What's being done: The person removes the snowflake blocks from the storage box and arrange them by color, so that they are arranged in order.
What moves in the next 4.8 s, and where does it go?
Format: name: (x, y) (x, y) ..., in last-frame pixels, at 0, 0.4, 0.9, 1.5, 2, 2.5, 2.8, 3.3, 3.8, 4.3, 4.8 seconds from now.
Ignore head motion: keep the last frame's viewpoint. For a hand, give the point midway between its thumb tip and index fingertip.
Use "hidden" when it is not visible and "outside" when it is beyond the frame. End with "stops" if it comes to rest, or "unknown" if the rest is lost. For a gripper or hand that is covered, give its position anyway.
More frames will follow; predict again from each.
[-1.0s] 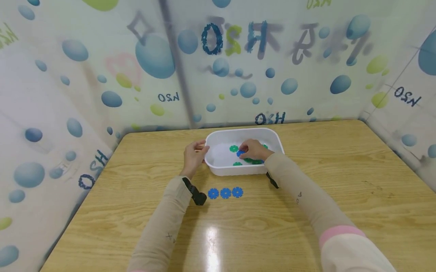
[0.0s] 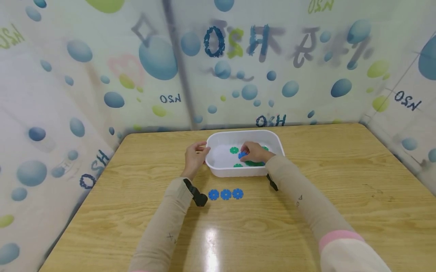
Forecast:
blue snowflake block: (243, 155) (243, 153) (241, 149) (237, 151) (240, 161) (245, 184) (251, 193) stops
right hand: (237, 156) (237, 154) (235, 148) (233, 150) (236, 159) (241, 182) (244, 189) stops

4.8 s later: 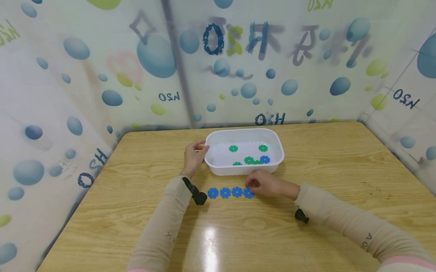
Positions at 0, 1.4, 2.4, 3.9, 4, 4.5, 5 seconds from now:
blue snowflake block: (265, 159) (265, 159) (265, 159) (264, 162) (262, 161) (255, 161) (251, 160)
right hand: (244, 190) (254, 146) (252, 150) (253, 157) (254, 158) (252, 159) (248, 160)

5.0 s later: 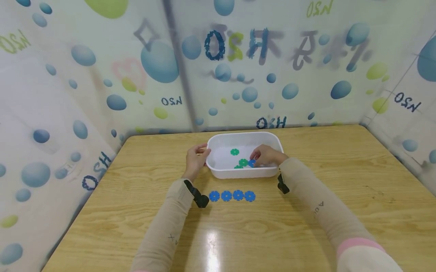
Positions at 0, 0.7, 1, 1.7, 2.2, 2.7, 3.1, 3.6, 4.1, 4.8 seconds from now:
blue snowflake block: (252, 163) (253, 163) (254, 161) (256, 153) (256, 163) (259, 187) (262, 195) stops
right hand: (249, 163) (250, 161) (251, 159) (254, 151) (254, 161) (256, 183) (258, 191) stops

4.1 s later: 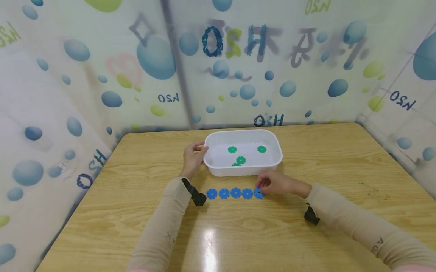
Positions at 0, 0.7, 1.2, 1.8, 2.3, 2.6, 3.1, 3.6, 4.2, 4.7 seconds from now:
right hand: (255, 190) (256, 190) (256, 189) (257, 187) (253, 178) (248, 164) (238, 151) (234, 152) (234, 155) (235, 160)

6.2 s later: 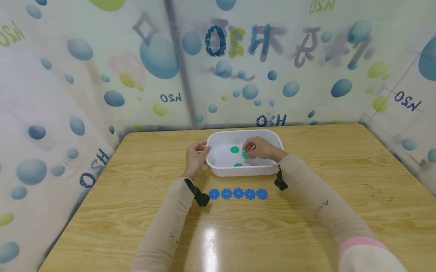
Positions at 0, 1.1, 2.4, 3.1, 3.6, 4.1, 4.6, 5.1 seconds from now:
green snowflake block: (246, 154) (232, 174) (217, 207) (215, 207) stops
right hand: (241, 154) (226, 173) (212, 205) (210, 205) (209, 204) (209, 204) (208, 205) (212, 195)

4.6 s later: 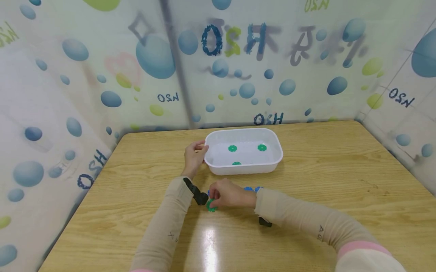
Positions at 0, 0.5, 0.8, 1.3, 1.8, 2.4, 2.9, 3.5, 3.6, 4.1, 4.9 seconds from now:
green snowflake block: (262, 147) (262, 147) (262, 147) (262, 147) (262, 147) (262, 147) (262, 147) (260, 150) (259, 150) (257, 150) (254, 152)
right hand: (207, 204) (210, 193) (216, 180) (231, 151) (241, 139) (246, 141) (250, 141) (252, 145) (251, 145) (251, 145) (249, 152)

